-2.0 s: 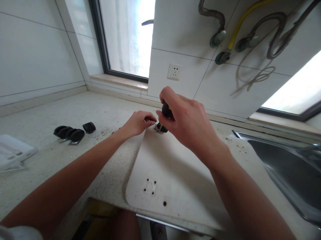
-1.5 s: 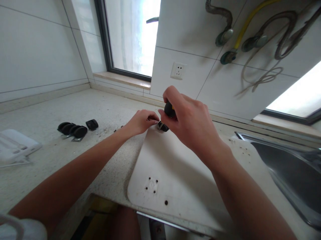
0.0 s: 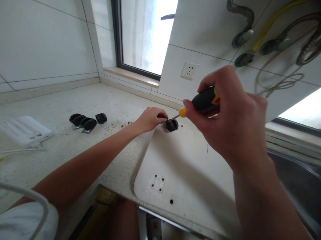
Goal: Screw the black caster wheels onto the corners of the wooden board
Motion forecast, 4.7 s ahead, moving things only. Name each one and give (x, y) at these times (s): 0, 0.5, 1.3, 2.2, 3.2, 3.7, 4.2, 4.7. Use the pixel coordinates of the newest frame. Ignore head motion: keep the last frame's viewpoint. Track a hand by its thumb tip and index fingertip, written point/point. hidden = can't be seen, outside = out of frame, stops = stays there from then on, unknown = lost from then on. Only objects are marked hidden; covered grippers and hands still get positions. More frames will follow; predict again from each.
yellow and black screwdriver: (195, 107) (195, 106) (193, 107) (202, 103) (191, 101) stops
right hand: (189, 104)/(197, 96) (189, 103)/(196, 96) (187, 103)/(194, 97) (197, 98)/(205, 91) (185, 99)/(193, 87) (184, 103)/(188, 91) (185, 102)/(190, 92) (186, 101)/(192, 90)

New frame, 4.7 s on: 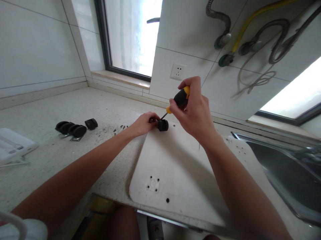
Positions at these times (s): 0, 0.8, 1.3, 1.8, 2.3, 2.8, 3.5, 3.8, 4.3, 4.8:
yellow and black screwdriver: (177, 102) (171, 97) (167, 100) (166, 108) (167, 112) (166, 96) (166, 105) (170, 104) stops
right hand: (174, 102)/(179, 91) (168, 92)/(170, 88) (162, 85)/(161, 80) (162, 86)/(162, 83) (164, 89)/(159, 79) (160, 92)/(157, 85) (162, 88)/(161, 84) (166, 89)/(163, 87) (165, 95)/(161, 89) (167, 99)/(164, 91)

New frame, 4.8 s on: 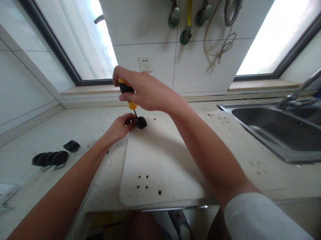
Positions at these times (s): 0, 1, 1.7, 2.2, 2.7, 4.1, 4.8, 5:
yellow and black screwdriver: (130, 99) (163, 100) (163, 100) (163, 101) hidden (149, 99) stops
small dark screw: hidden hidden hidden hidden (121, 123) (124, 109) stops
left hand: (137, 123)/(137, 123) (143, 125)/(140, 118) (119, 119)/(116, 120) (111, 136)/(113, 136) (120, 123)/(121, 124) (122, 112)/(122, 108) (124, 111)/(123, 108) (125, 110)/(123, 107)
right hand: (123, 97)/(117, 90) (168, 85)/(170, 88) stops

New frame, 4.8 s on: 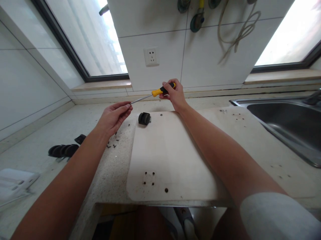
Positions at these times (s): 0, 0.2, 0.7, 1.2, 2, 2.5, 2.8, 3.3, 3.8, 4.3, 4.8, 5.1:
yellow and black screwdriver: (156, 93) (156, 93) (172, 73) (163, 76) (148, 90) (143, 95) (147, 101) (138, 95) (138, 98) (148, 103) (143, 98) (142, 98)
small dark screw: (131, 103) (131, 104) (145, 101) (153, 115) (151, 119) (148, 121) (146, 122) (146, 122) (145, 122) (145, 122) hidden hidden
left hand: (130, 106)/(129, 103) (132, 105)/(129, 102) (145, 108)/(141, 98) (148, 112)/(149, 113) (140, 109)/(145, 109) (141, 107)/(145, 109) (144, 111)/(145, 108) (143, 110)/(145, 108) unknown
right hand: (161, 79)/(168, 84) (161, 80)/(168, 84) (180, 39)/(183, 52) (155, 49)/(153, 50) (134, 79)/(135, 76) (121, 76)/(124, 87) (127, 81)/(138, 85) (128, 96)/(125, 90) (123, 96)/(127, 88) (138, 91)/(137, 81) (137, 102)/(129, 88) (134, 99)/(128, 87)

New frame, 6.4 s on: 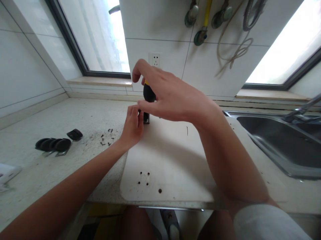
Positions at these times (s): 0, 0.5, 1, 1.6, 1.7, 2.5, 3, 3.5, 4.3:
yellow and black screwdriver: (149, 97) (148, 102) (145, 99) (149, 99) (149, 98) (173, 64) (155, 97) (156, 96) (152, 100)
small dark screw: hidden hidden hidden hidden hidden hidden hidden (111, 129) (126, 109)
left hand: (143, 112)/(145, 109) (143, 112)/(146, 108) (143, 111)/(145, 108) (143, 112)/(146, 111) (143, 112)/(146, 110) (139, 108)/(141, 105) (112, 128)/(110, 127) (113, 131)/(109, 129) (130, 112)/(126, 108)
right hand: (142, 99)/(137, 87) (142, 96)/(142, 88) (140, 98)/(134, 88) (143, 98)/(148, 92) (143, 100)/(144, 93) (168, 30)/(187, 42) (157, 89)/(164, 93) (162, 85)/(166, 91) (158, 89)/(161, 92)

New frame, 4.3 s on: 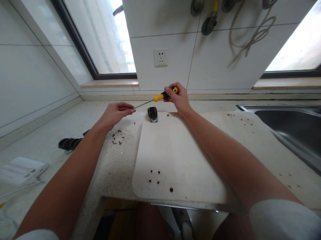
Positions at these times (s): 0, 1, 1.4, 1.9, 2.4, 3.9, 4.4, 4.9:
yellow and black screwdriver: (159, 98) (162, 94) (161, 90) (170, 74) (153, 91) (140, 100) stops
black caster wheel: (152, 114) (152, 114) (152, 114) (154, 114) (155, 115) (152, 121) stops
small dark screw: (134, 109) (135, 100) (131, 94) (144, 114) (145, 120) hidden hidden hidden
left hand: (138, 111)/(134, 108) (136, 100)/(133, 98) (132, 93)/(127, 90) (158, 119)/(153, 106) (149, 111)/(154, 108) (150, 112)/(154, 106) (151, 111)/(152, 102) (150, 111)/(154, 107)
right hand: (165, 86)/(168, 89) (171, 77)/(173, 90) (171, 70)/(172, 88) (174, 6)/(187, 49) (137, 69)/(152, 80) (120, 94)/(130, 96) (122, 95)/(129, 97) (116, 96)/(128, 93)

